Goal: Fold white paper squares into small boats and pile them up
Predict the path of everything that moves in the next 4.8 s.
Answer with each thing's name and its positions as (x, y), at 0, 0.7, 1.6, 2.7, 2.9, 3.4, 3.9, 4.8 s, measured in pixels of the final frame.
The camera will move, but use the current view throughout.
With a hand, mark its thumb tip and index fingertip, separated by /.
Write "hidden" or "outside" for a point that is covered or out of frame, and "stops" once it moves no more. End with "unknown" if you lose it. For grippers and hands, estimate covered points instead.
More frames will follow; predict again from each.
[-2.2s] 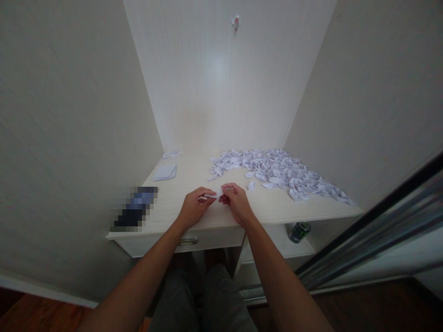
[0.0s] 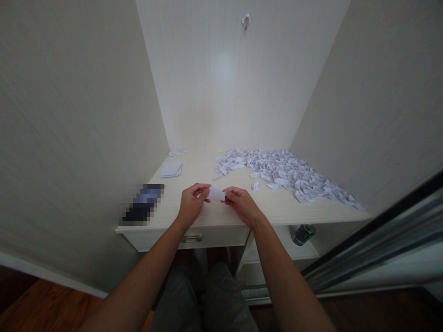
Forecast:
white paper folded into a small boat: (216, 194) (218, 194) (216, 193) (214, 193) (214, 193) (213, 195) (216, 194) (214, 213)
left hand: (211, 189)/(212, 187) (213, 192)/(212, 187) (210, 196)/(211, 193) (212, 196)/(208, 195) (212, 196)/(206, 192) (215, 197)/(210, 191) (211, 193)/(211, 195) (209, 212)/(211, 206)
right hand: (224, 191)/(223, 195) (224, 193)/(225, 189) (225, 195)/(221, 190) (219, 194)/(221, 196) (219, 193)/(223, 193) (219, 196)/(222, 195) (224, 194)/(220, 194) (222, 212)/(220, 209)

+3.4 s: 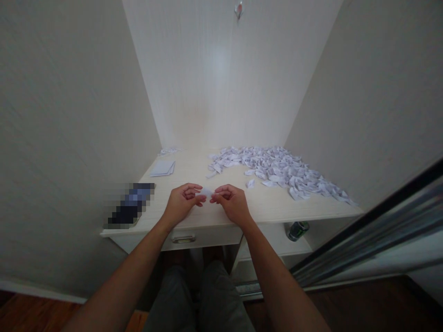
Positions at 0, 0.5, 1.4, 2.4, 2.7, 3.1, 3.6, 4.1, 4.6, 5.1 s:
white paper folded into a small boat: (206, 194) (209, 193) (207, 212) (208, 208) (209, 208) (208, 213) (209, 234) (209, 235) (210, 232) (209, 228)
left hand: (207, 196)/(202, 190) (203, 192)/(203, 193) (201, 212)/(204, 205) (205, 208)/(206, 203) (204, 206)/(206, 202) (204, 210)/(205, 208) (211, 235)/(209, 240) (210, 237)/(217, 237) (211, 256)/(211, 253) (206, 240)/(210, 239)
right hand: (212, 195)/(216, 193) (217, 192)/(213, 192) (215, 211)/(213, 208) (218, 206)/(214, 201) (217, 209)/(213, 203) (216, 213)/(212, 207) (217, 239)/(214, 228) (217, 234)/(216, 228) (214, 252)/(210, 252) (218, 237)/(211, 239)

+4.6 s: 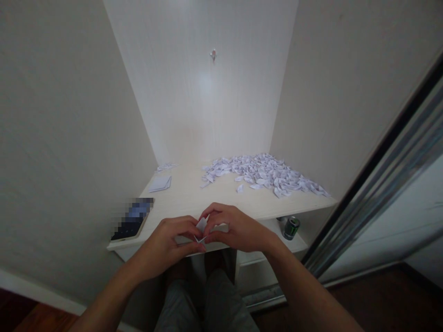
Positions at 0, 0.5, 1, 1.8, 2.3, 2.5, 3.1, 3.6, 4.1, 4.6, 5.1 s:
white paper folded into a small boat: (202, 226) (200, 221) (198, 220) (200, 222) (196, 213) stops
left hand: (204, 245)/(204, 243) (199, 232)/(202, 230) (198, 223)/(195, 214) (201, 218)/(202, 220) (198, 213)/(195, 207) (197, 213)/(195, 207) (199, 216)/(197, 212) (196, 216)/(198, 212) (199, 216)/(199, 211) (200, 216)/(193, 209) (199, 215)/(190, 207)
right hand: (206, 240)/(202, 241) (206, 226)/(201, 228) (204, 223)/(204, 221) (203, 213)/(202, 218) (199, 214)/(197, 207) (200, 212)/(197, 205) (199, 213)/(199, 212) (201, 217)/(198, 216) (203, 219)/(201, 217) (200, 217)/(206, 207) (198, 216)/(206, 208)

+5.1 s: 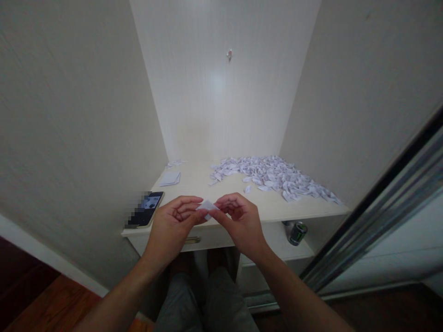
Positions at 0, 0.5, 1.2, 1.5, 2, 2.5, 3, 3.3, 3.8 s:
white paper folded into a small boat: (207, 208) (206, 209) (206, 207) (206, 207) (205, 206) (201, 204) (196, 211) (200, 215) (197, 218)
left hand: (210, 210)/(202, 202) (211, 208)/(200, 201) (209, 211)/(207, 202) (208, 209)/(209, 203) (207, 207)/(206, 200) (203, 205)/(202, 199) (200, 210)/(198, 209) (199, 218)/(200, 209) (193, 217)/(194, 210)
right hand: (210, 211)/(217, 204) (211, 208)/(218, 209) (211, 209)/(207, 204) (211, 207)/(208, 207) (211, 204)/(205, 205) (207, 205)/(198, 202) (203, 211)/(199, 218) (205, 212)/(207, 222) (202, 221)/(200, 214)

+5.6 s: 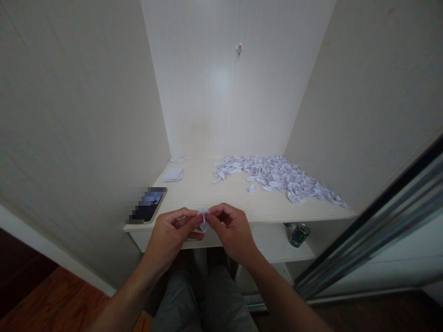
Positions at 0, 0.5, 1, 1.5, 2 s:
white paper folded into a small boat: (204, 219) (203, 212) (203, 208) (200, 218) (201, 218)
left hand: (205, 216)/(204, 218) (208, 212)/(204, 209) (205, 208)/(201, 197) (206, 221)/(204, 213) (206, 219)/(202, 213)
right hand: (205, 215)/(205, 216) (207, 211)/(204, 211) (209, 216)/(204, 209) (213, 222)/(209, 224) (214, 218)/(213, 220)

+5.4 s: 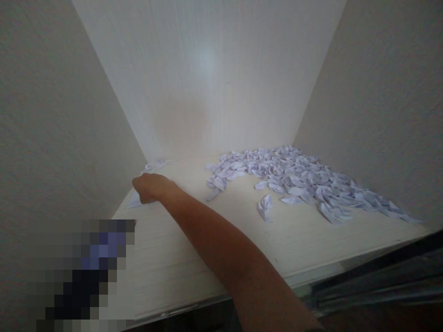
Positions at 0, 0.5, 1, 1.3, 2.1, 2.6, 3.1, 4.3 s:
white paper square: (140, 198) (144, 194) (196, 200) outside hidden outside outside outside
right hand: (144, 194)/(138, 190) (149, 177)/(148, 177) (207, 191)/(208, 189) outside/(243, 309) unknown

